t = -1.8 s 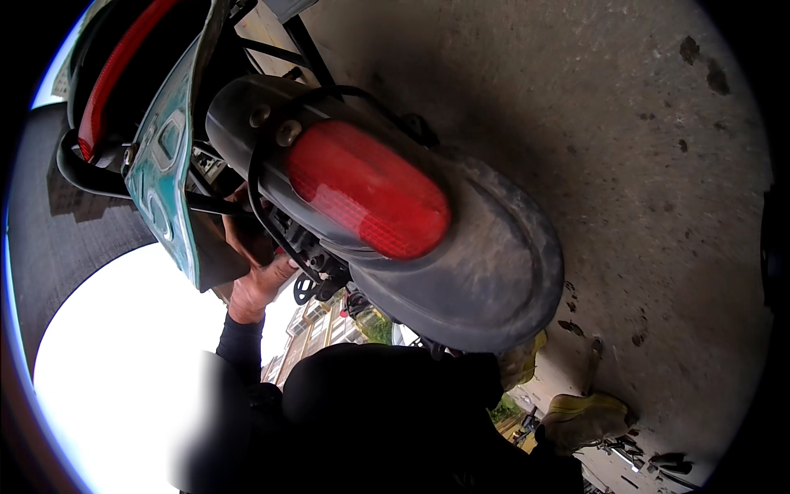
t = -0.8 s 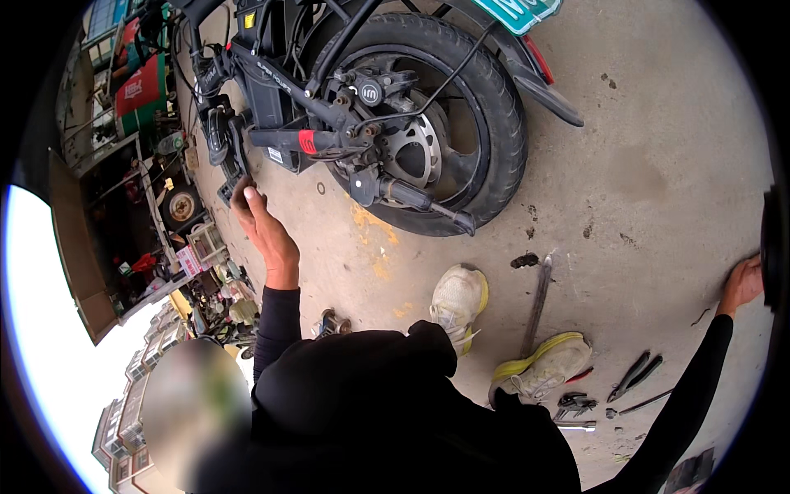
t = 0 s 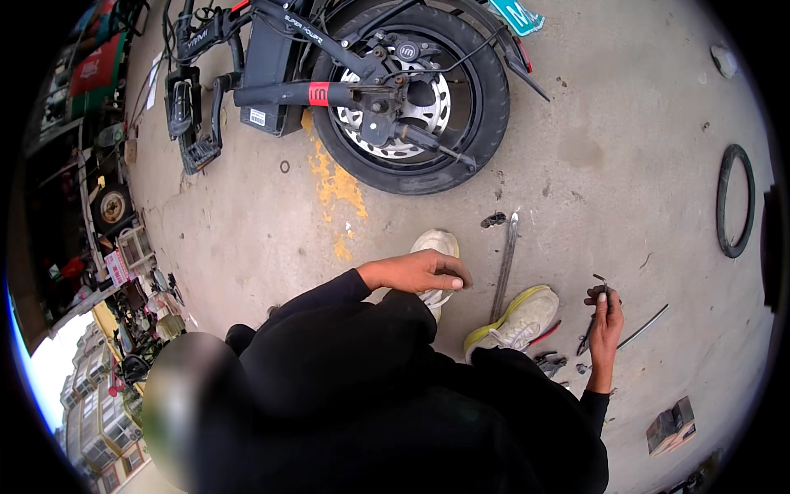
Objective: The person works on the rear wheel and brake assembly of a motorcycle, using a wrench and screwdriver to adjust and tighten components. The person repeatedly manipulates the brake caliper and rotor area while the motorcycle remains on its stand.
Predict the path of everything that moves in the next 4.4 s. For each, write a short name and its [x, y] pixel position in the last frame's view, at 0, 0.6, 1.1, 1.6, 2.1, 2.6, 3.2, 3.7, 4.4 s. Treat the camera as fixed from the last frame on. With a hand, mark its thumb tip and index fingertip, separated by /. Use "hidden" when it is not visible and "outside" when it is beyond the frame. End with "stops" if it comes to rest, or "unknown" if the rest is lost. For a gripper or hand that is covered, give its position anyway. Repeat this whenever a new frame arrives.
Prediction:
L-shaped hex key: [601, 285] [598, 266] [597, 234] [493, 213] [450, 108] [487, 49] [522, 157] [557, 122] hidden
left hand: [457, 274]/[461, 275] [322, 112]/[323, 117] [370, 186]/[370, 178] [343, 149]/[352, 155] [314, 151]/[325, 149] [446, 252]/[449, 248] [406, 313]/[405, 314] [412, 331]/[410, 329] [332, 362]/[318, 358]
right hand: [602, 293]/[595, 292] [598, 276]/[591, 274] [595, 243]/[586, 242] [490, 222]/[480, 229] [422, 128]/[432, 116] [472, 33]/[468, 44] [529, 168]/[536, 167] [559, 129]/[551, 118] [664, 114]/[667, 110]

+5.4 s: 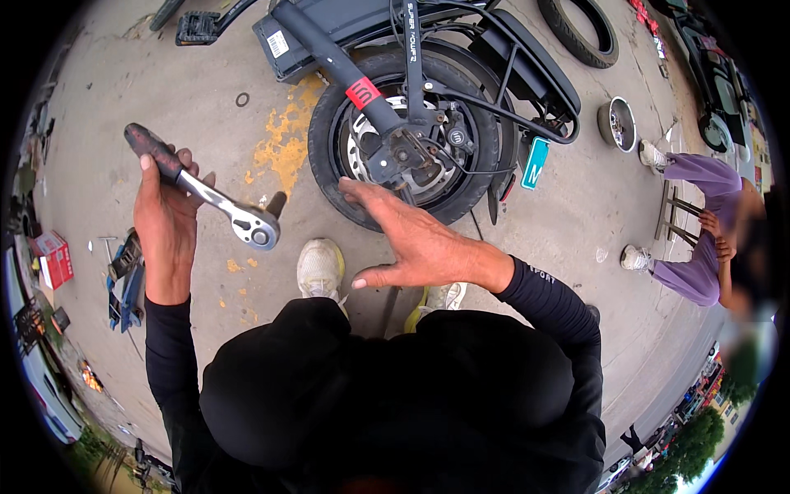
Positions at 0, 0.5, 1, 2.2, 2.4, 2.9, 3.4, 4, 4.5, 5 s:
ratchet wrench with red-black handle: [204, 190] [548, 188] [521, 171] [508, 157] [526, 154] [512, 156] [558, 259] [519, 278] [522, 272] [524, 273]
motorcycle rear wheel with brake disc: [405, 142] [405, 142] [405, 142] [411, 148] [407, 150] [411, 149] [402, 150] [389, 151] stops
left hand: [144, 159]/[174, 151] [480, 140]/[519, 161] [407, 256]/[399, 252] [336, 186]/[316, 177] [334, 185]/[314, 176] [335, 183]/[315, 174] [323, 115]/[308, 102] [330, 237]/[334, 231] [313, 105]/[301, 101] [292, 189]/[291, 190]
right hand: [358, 276]/[350, 179] [574, 218]/[653, 178] [549, 200]/[576, 178] [533, 182]/[564, 161] [552, 178]/[598, 160] [531, 171]/[564, 152] [585, 286]/[587, 286] [529, 301]/[521, 302] [518, 285]/[532, 279] [461, 228]/[470, 224]

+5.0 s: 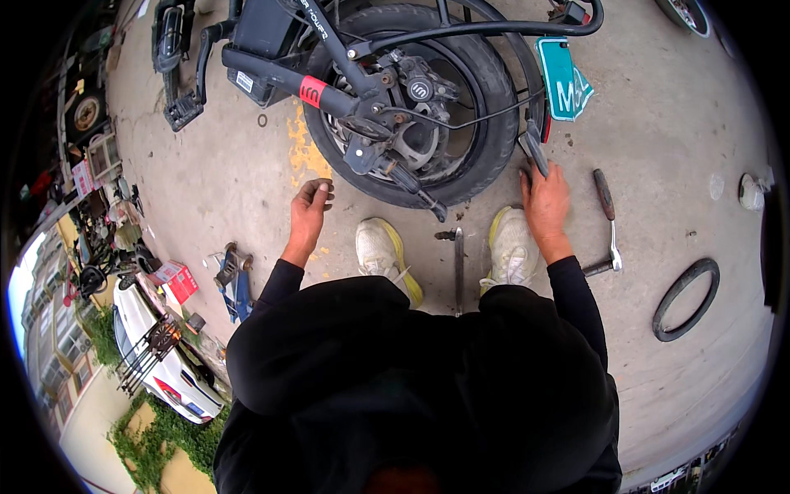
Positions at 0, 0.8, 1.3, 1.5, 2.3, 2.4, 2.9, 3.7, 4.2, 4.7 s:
L-shaped hex key: [544, 178] [559, 188] [557, 201] [557, 202] [556, 211] [555, 210] [553, 236] [510, 159] [498, 192] [502, 194]
left hand: [327, 184]/[332, 182] [400, 265]/[408, 263] [306, 104]/[302, 98] [349, 182]/[348, 177] [302, 118]/[302, 115] [326, 162]/[323, 157] [296, 117]/[293, 113] [358, 241]/[362, 224] [408, 143]/[407, 103] [415, 135]/[407, 87]
right hand: [525, 174]/[535, 166] [563, 200]/[565, 195] [558, 213]/[559, 208] [557, 213]/[558, 211] [555, 220]/[558, 212] [554, 218]/[556, 210] [555, 218]/[557, 211] [510, 169]/[513, 157] [488, 198]/[498, 201] [489, 197]/[499, 202]

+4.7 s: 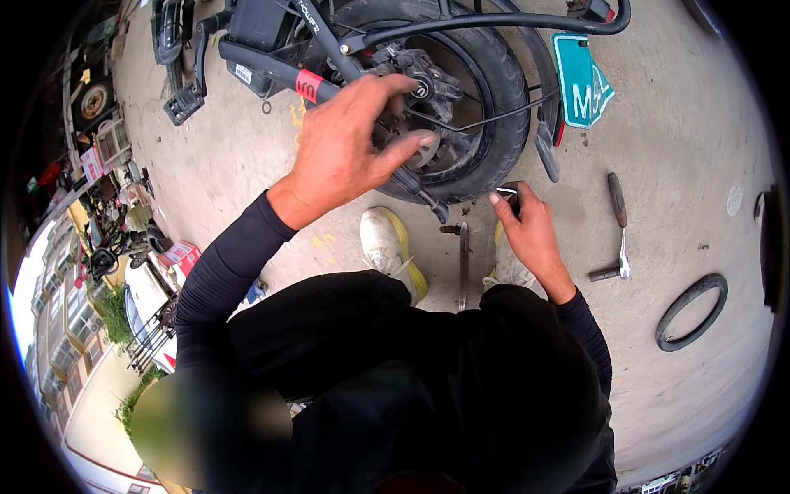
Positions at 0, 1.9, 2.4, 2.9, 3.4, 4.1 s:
L-shaped hex key: [510, 194] [457, 85] [429, 111] [414, 110] [432, 122] hidden
left hand: [416, 134]/[406, 83] [352, 137]/[348, 132] [346, 171]/[350, 170] [330, 160]/[311, 140] [404, 148]/[391, 117] [396, 160]/[412, 134]
right hand: [496, 196]/[507, 201] [456, 96]/[476, 95] [435, 119]/[451, 115] [441, 137]/[435, 137] [447, 147]/[454, 147] [414, 167]/[419, 158]

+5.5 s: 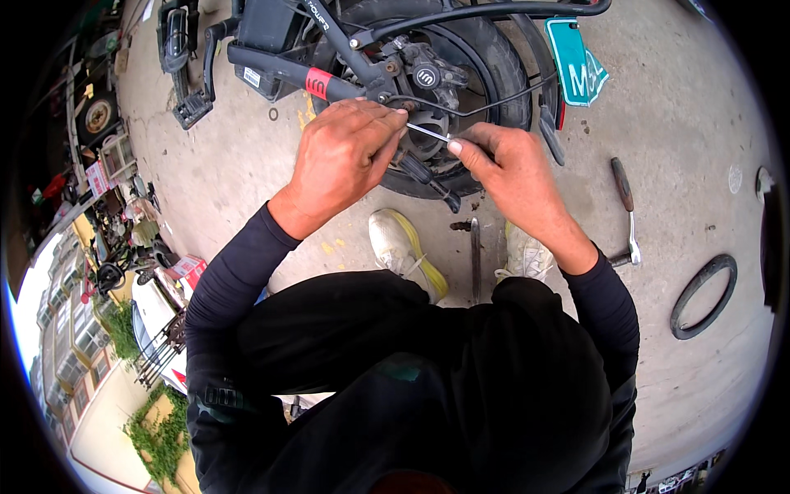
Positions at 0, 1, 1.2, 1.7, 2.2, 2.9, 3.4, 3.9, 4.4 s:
L-shaped hex key: [432, 133] [435, 117] [423, 140] [404, 147] [425, 97] [411, 92] [417, 97] [431, 134] [419, 143]
left hand: [394, 132]/[403, 115] [401, 125]/[403, 112] [403, 135]/[402, 107] [403, 145]/[409, 106] [389, 115]/[390, 99] [396, 113]/[390, 102] [396, 115]/[390, 106] [388, 113]/[391, 100] [387, 111]/[391, 97]
right hand: [454, 147]/[467, 158] [472, 117]/[474, 111] [457, 170]/[461, 161] [427, 173]/[434, 165] [450, 88]/[459, 83] [432, 80]/[438, 68] [432, 84]/[439, 70] [457, 159]/[475, 164] [424, 172]/[442, 179]

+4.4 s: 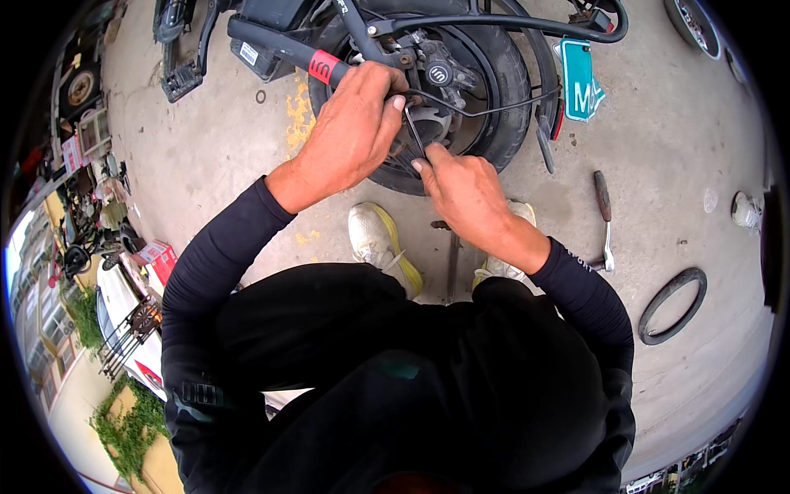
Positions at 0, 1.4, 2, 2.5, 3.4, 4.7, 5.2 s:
L-shaped hex key: [417, 138] [429, 89] [423, 86] [442, 114] [434, 139] [433, 144] [434, 133]
left hand: [394, 102]/[398, 88] [415, 111]/[408, 100] [403, 108]/[400, 98] [404, 119]/[394, 94] [386, 140]/[392, 84] [380, 155]/[390, 85] [329, 74]/[318, 65]
right hand: [420, 168]/[436, 176] [448, 77]/[457, 64] [447, 72]/[462, 57] [465, 128]/[494, 136] [427, 180]/[451, 172] [407, 178]/[430, 173] [430, 144]/[448, 172]

